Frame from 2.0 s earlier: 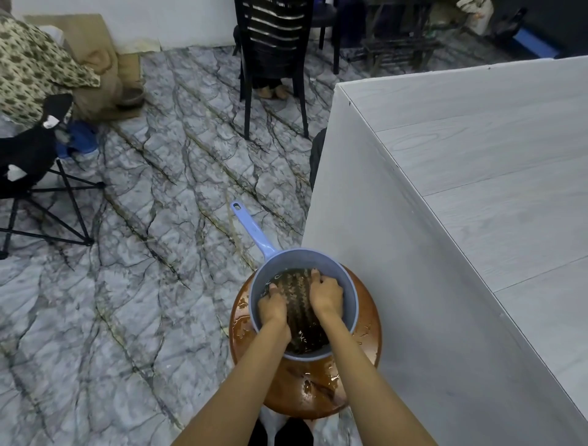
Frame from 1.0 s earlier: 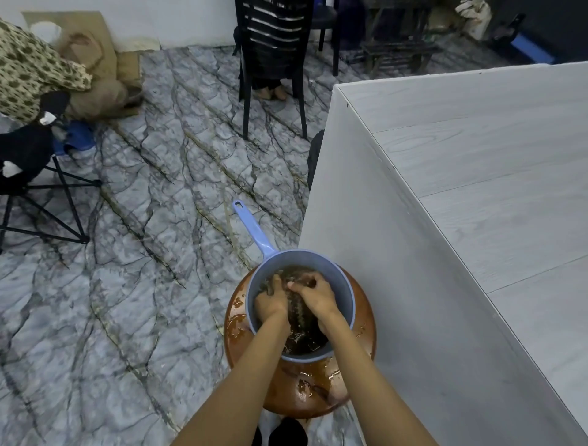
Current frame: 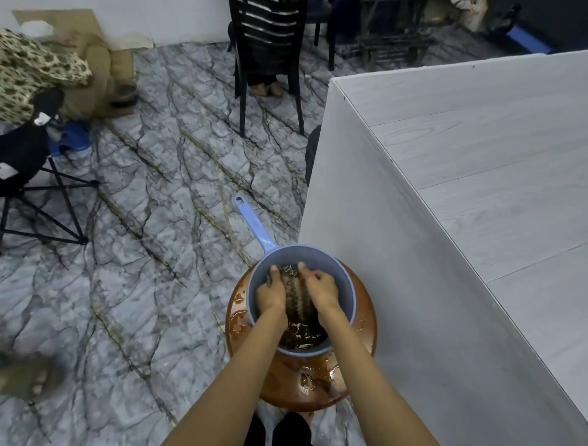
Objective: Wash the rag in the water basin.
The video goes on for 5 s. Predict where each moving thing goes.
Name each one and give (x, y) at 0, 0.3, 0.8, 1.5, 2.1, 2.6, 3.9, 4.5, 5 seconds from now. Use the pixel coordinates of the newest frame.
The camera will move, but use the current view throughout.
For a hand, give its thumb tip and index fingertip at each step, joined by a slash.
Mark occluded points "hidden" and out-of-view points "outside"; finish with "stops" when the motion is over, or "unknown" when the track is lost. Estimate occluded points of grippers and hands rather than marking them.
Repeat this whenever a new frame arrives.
brown striped rag: (297, 296) (300, 295) (298, 296) (299, 307) (299, 305) (298, 314) (294, 308) stops
left hand: (273, 266)/(280, 279) (297, 281)/(292, 280) (286, 299)/(269, 274) (291, 281)/(281, 289) (295, 277)/(292, 299) (297, 280)/(295, 286) (287, 266)/(290, 280) (288, 277)/(292, 288) (280, 276)/(281, 285)
right hand: (299, 263)/(298, 275) (315, 269)/(307, 272) (301, 271)/(300, 288) (298, 280)/(304, 291) (309, 268)/(305, 279) (303, 279)/(308, 280) (291, 278)/(297, 276) (286, 271)/(292, 283) (308, 280)/(308, 279)

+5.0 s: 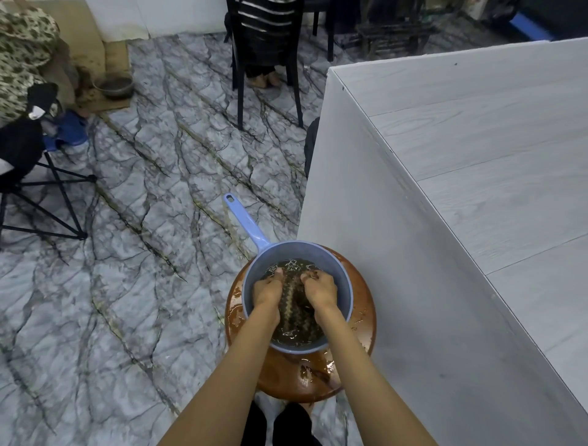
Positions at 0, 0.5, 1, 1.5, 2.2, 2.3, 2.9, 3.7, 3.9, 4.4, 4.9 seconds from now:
left hand: (279, 269)/(280, 278) (277, 271)/(278, 281) (287, 282)/(282, 285) (282, 268)/(282, 284) (274, 280)/(282, 281) (279, 271)/(283, 273) (283, 288)/(281, 277) (269, 284)/(267, 276) (278, 275)/(274, 282) (287, 274)/(274, 272) (270, 280)/(267, 286)
right hand: (307, 273)/(307, 272) (302, 270)/(302, 278) (301, 271)/(306, 273) (306, 266)/(302, 270) (309, 276)/(305, 275) (309, 276)/(305, 275) (306, 277)/(305, 276) (306, 282)/(313, 274) (300, 282)/(305, 277) (286, 282)/(298, 273) (304, 268)/(296, 286)

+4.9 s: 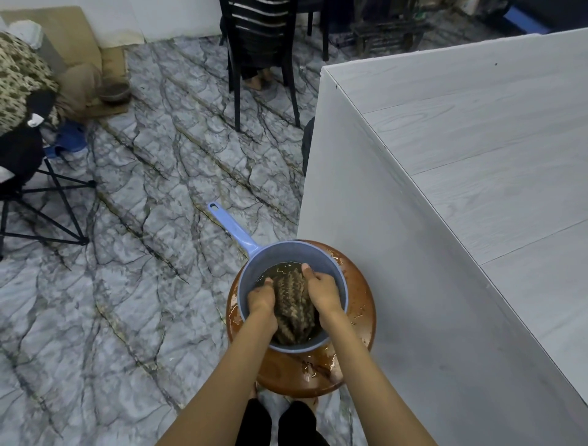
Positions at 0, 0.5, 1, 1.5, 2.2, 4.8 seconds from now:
brown striped rag: (292, 300) (293, 297) (296, 291) (288, 296) (302, 279) (296, 283)
left hand: (270, 277)/(267, 284) (280, 287)/(280, 277) (284, 258)/(290, 266) (271, 284)/(273, 275) (281, 269)/(300, 262) (309, 234)/(306, 239)
right hand: (303, 265)/(296, 282) (295, 285)/(297, 272) (308, 255)/(302, 268) (290, 276)/(297, 273) (301, 257)/(294, 251) unknown

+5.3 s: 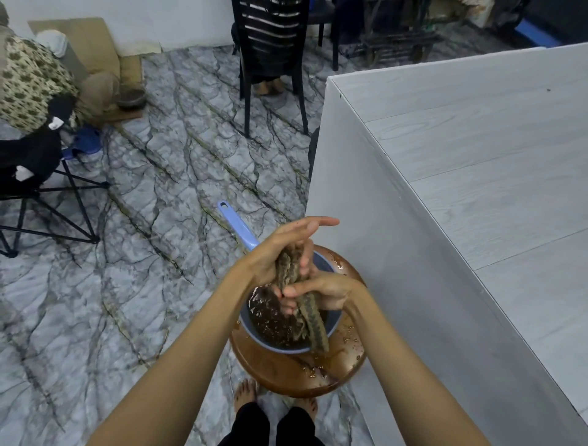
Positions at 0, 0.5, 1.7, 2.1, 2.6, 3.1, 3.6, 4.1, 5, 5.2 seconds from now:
brown striped rag: (299, 290) (286, 294) hidden (294, 243) (283, 259) (283, 257) (281, 265) (294, 277) (295, 275) (293, 262)
left hand: (323, 223)/(340, 221) (288, 221)/(292, 241) unknown

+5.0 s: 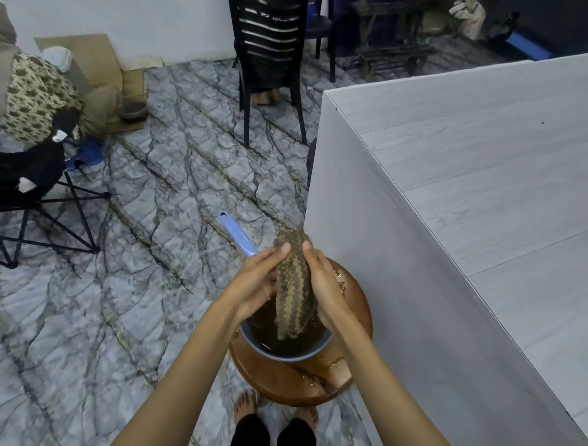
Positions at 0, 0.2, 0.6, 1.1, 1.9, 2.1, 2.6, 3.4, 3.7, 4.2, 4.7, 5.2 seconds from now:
brown striped rag: (293, 283) (291, 271) (305, 295) (288, 299) (295, 310) (297, 307) (296, 307) (297, 289) (294, 295) (286, 300) (293, 299) (305, 281)
left hand: (289, 244)/(302, 247) (284, 236)/(290, 240) (282, 272)/(286, 265) (273, 290)/(269, 287) (275, 277)/(281, 293) (279, 280)/(279, 295) (285, 261)/(305, 279) (321, 265)/(314, 268) (320, 245)/(302, 253) (289, 251)/(278, 257) (299, 232)/(301, 246) (327, 271)/(339, 256)
right hand: (302, 242)/(292, 244) (288, 244)/(299, 232) (301, 276)/(291, 280) (296, 296)/(305, 281) (296, 262)/(297, 288) (302, 258)/(301, 290) (292, 262)/(289, 282) (316, 304)/(278, 296) (272, 321)/(271, 314) (271, 306)/(273, 308) (267, 301)/(264, 295) (296, 314)/(262, 301)

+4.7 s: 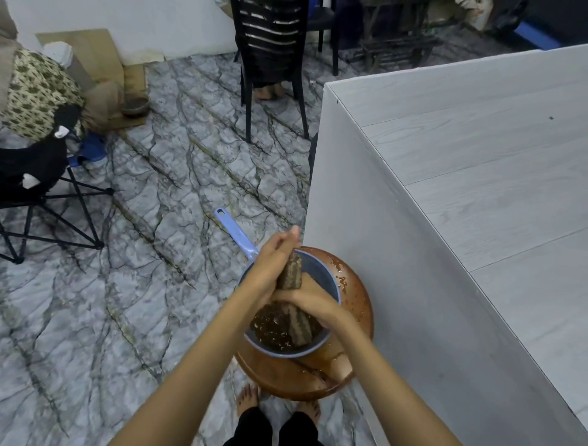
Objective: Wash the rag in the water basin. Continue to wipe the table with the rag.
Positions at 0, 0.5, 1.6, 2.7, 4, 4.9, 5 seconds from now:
brown striped rag: (293, 294) (304, 276) (279, 257) (315, 263) outside outside outside
left hand: (299, 226)/(301, 241) (326, 265)/(339, 250) (300, 227)/(285, 246) (313, 231)/(317, 239) outside outside outside
right hand: (267, 296)/(264, 290) (294, 309)/(261, 295) (278, 289)/(278, 300) (323, 253)/(332, 243) outside outside outside

